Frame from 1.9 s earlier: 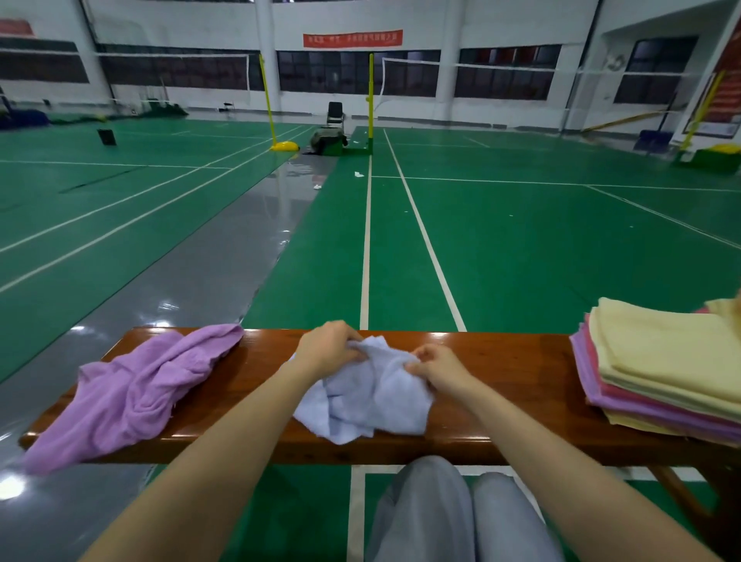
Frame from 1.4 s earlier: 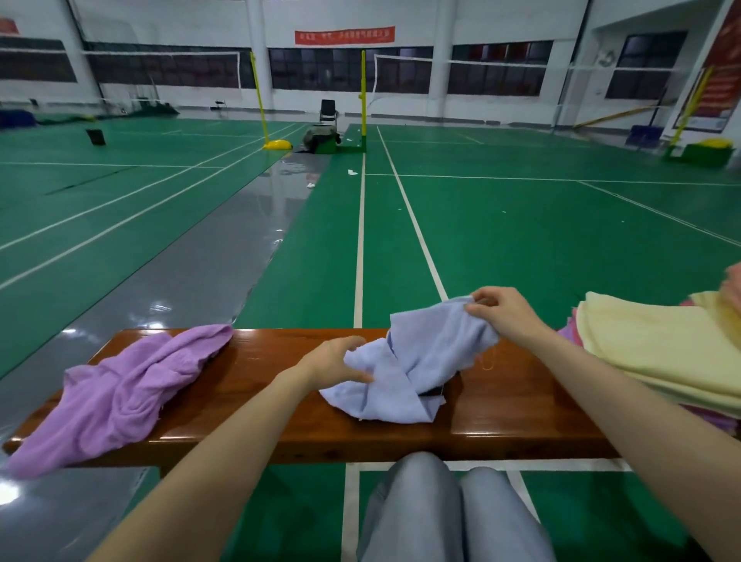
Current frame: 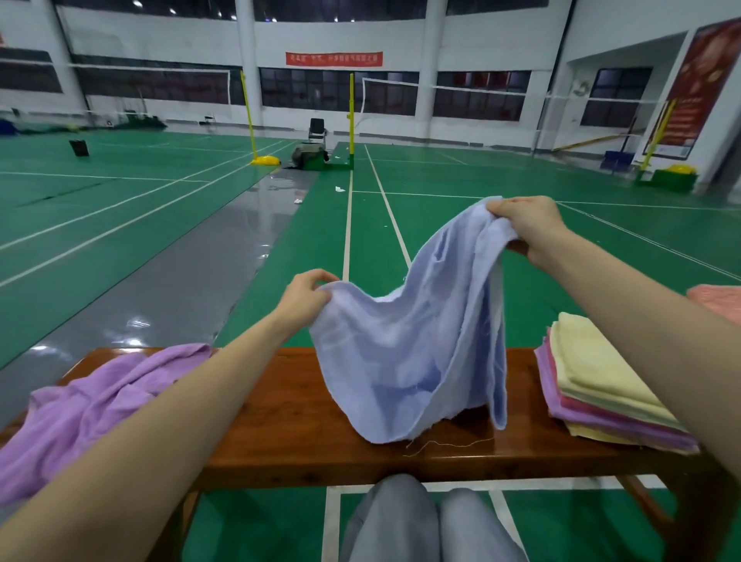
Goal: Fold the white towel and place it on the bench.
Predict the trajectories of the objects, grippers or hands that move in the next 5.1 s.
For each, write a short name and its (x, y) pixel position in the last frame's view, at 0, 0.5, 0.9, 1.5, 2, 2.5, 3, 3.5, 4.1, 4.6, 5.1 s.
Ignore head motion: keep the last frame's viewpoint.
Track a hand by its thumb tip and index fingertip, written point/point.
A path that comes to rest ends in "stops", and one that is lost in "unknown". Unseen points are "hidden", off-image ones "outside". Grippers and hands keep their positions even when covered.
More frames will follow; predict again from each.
pale bluish-white towel: (417, 342) (411, 365) (397, 371) (400, 367) (398, 381) (397, 379) (397, 377) (391, 315) (404, 288) (407, 266) (392, 384)
left hand: (326, 291)/(342, 285) (441, 265)/(420, 269) (392, 268)/(385, 290) (375, 264)/(390, 284) (377, 265)/(393, 279) (384, 263)/(398, 283) (375, 286)/(386, 280) (266, 228)/(288, 236) (266, 185)/(274, 195) (308, 175)/(309, 173) (278, 410)/(280, 413)
right hand: (485, 205)/(483, 207) (424, 242)/(425, 236) (393, 285)/(391, 270) (415, 269)/(418, 266) (380, 270)/(387, 278) (387, 271)/(395, 272) (407, 275)/(406, 267) (505, 213)/(514, 210) (525, 180)/(529, 180) (528, 203)/(524, 200) (530, 410)/(525, 410)

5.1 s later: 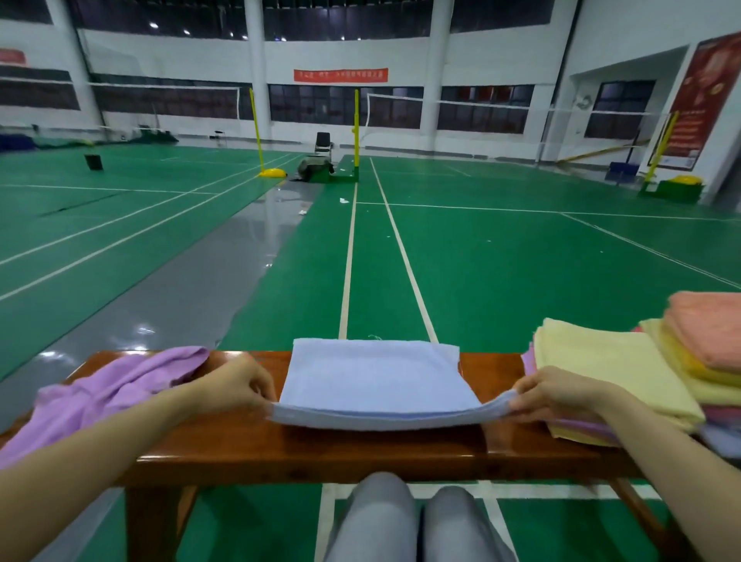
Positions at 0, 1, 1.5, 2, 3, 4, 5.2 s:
pale bluish-white towel: (376, 385) (386, 401) (387, 401) (390, 401) (358, 384) (331, 393) (620, 342)
left hand: (268, 408)/(268, 411) (292, 352)/(298, 354) (294, 357)/(306, 353) (378, 378)/(392, 376) (419, 374)/(418, 369) (319, 368)/(291, 357) (565, 304)/(559, 302)
right hand: (508, 411)/(505, 411) (479, 366)/(482, 367) (476, 370)/(481, 371) (468, 369)/(479, 379) (442, 337)/(447, 336) (348, 370)/(365, 351) (664, 323)/(661, 334)

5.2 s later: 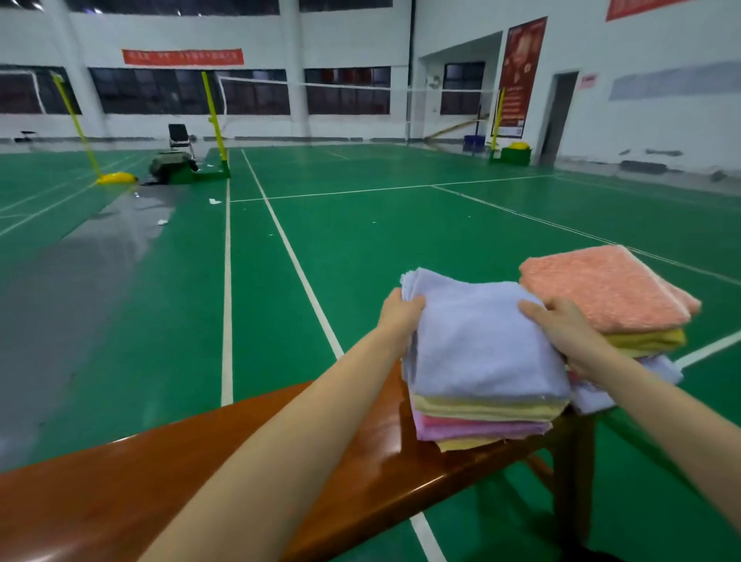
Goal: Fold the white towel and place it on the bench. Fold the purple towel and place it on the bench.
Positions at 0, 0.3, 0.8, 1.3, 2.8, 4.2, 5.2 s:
pale bluish-white towel: (482, 338) (483, 354) (480, 360) (458, 362) stops
purple towel: outside outside outside outside outside (184, 511) (179, 523)
left hand: (426, 301)/(422, 297) (415, 328)/(403, 313) (474, 348)/(467, 328) (386, 342)/(379, 316) outside (27, 510)/(27, 508) outside
right hand: (519, 302)/(518, 314) (517, 329)/(526, 316) (483, 344)/(476, 321) (413, 327)/(409, 310) (105, 497)/(126, 486) (287, 468)/(295, 460) (311, 472)/(317, 485)

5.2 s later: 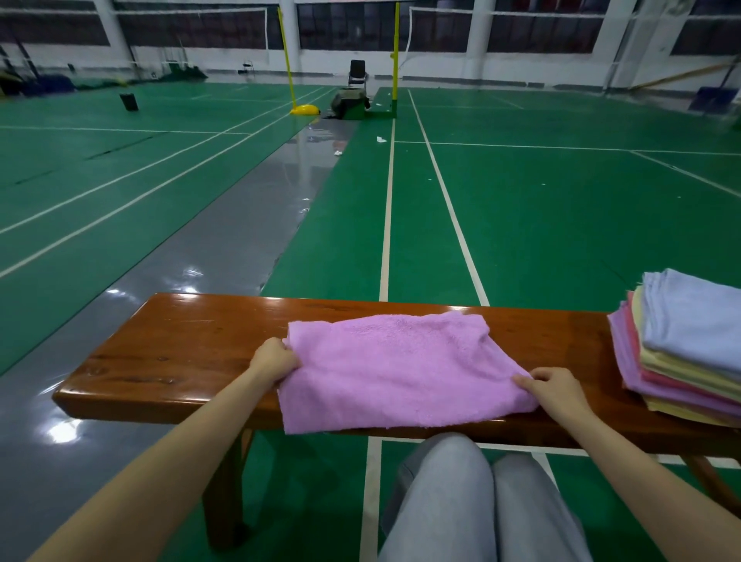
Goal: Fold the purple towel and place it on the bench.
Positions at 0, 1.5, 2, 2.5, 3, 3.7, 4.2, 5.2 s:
purple towel: (399, 371) (378, 367) (417, 298) (442, 222) (455, 206) (456, 359) (433, 394) (413, 369)
left hand: (293, 362)/(293, 364) (318, 469)/(355, 408) (299, 237)/(308, 245) (304, 105)/(314, 116) (315, 96)/(326, 101) (318, 321)/(330, 327) (325, 393)/(321, 387) (334, 405)/(319, 359)
right hand: (511, 375)/(514, 388) (508, 307)/(501, 290) (530, 248)/(526, 250) (588, 116)/(586, 112) (626, 93)/(616, 97) (564, 336)/(558, 347) (516, 411)/(528, 421) (497, 405)/(517, 389)

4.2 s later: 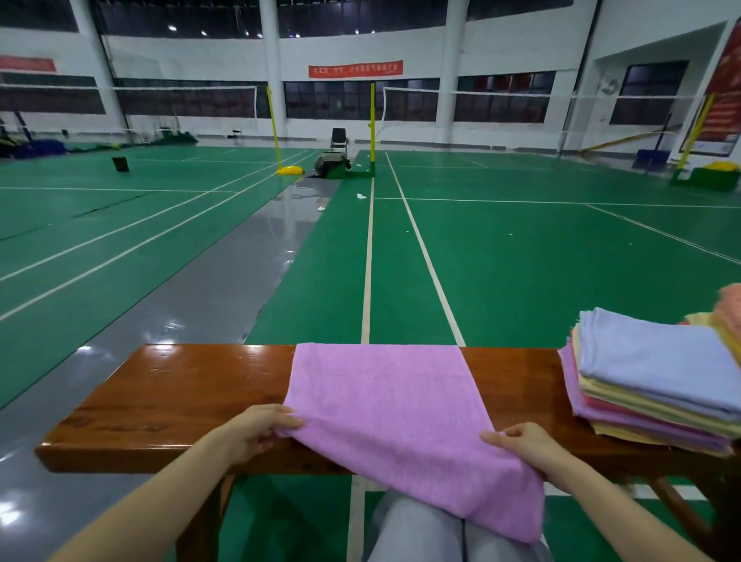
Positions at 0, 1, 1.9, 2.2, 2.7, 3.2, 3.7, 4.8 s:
purple towel: (399, 423) (383, 406) (388, 417) (385, 401) (385, 374) (384, 246) (395, 265) (406, 272)
left hand: (304, 430)/(301, 425) (313, 444)/(299, 401) (294, 367)/(289, 374) (301, 370)/(296, 373) (308, 277)/(310, 274) (273, 124)/(268, 128) (270, 131)/(263, 135) (287, 175)/(291, 160)
right hand: (477, 439)/(491, 449) (462, 435)/(480, 420) (476, 364)/(474, 380) (456, 360)/(462, 370) (463, 268)/(467, 271) (513, 156)/(508, 150) (537, 130)/(536, 129) (534, 187)/(547, 178)

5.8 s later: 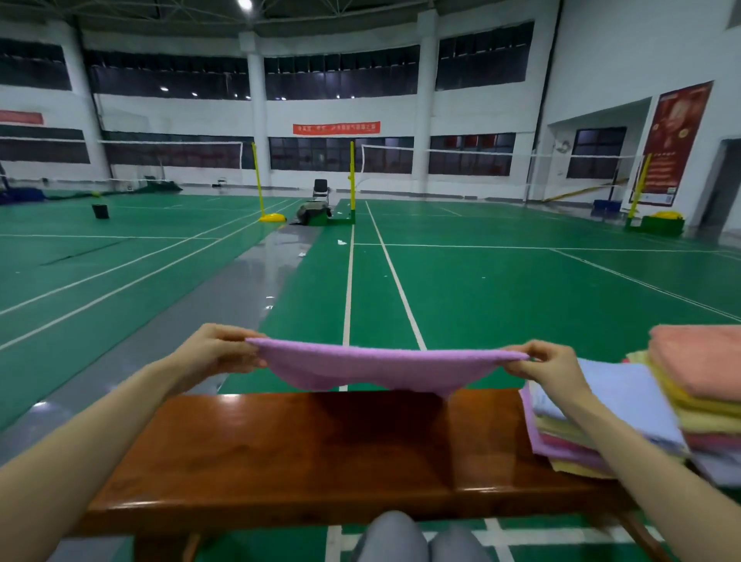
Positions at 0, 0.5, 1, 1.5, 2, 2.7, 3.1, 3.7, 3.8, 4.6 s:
purple towel: (382, 366) (379, 478) (380, 441) (373, 432) (381, 430) (360, 430) (362, 429) (362, 423) (362, 421) (331, 420)
left hand: (253, 353)/(267, 345) (245, 527)/(257, 530) (281, 397)/(286, 392) (296, 388)/(294, 382) (344, 400)/(352, 393) (450, 402)/(447, 385) (456, 396)/(440, 385) (415, 385)/(414, 351) (395, 375)/(395, 346) (296, 395)/(299, 381)
right hand: (507, 369)/(506, 361) (524, 554)/(538, 548) (479, 407)/(478, 406) (452, 395)/(453, 393) (452, 407)/(464, 416) (450, 441)/(463, 439) (453, 454)/(458, 437) (436, 437)/(440, 434) (420, 430)/(423, 425) (287, 422)/(290, 425)

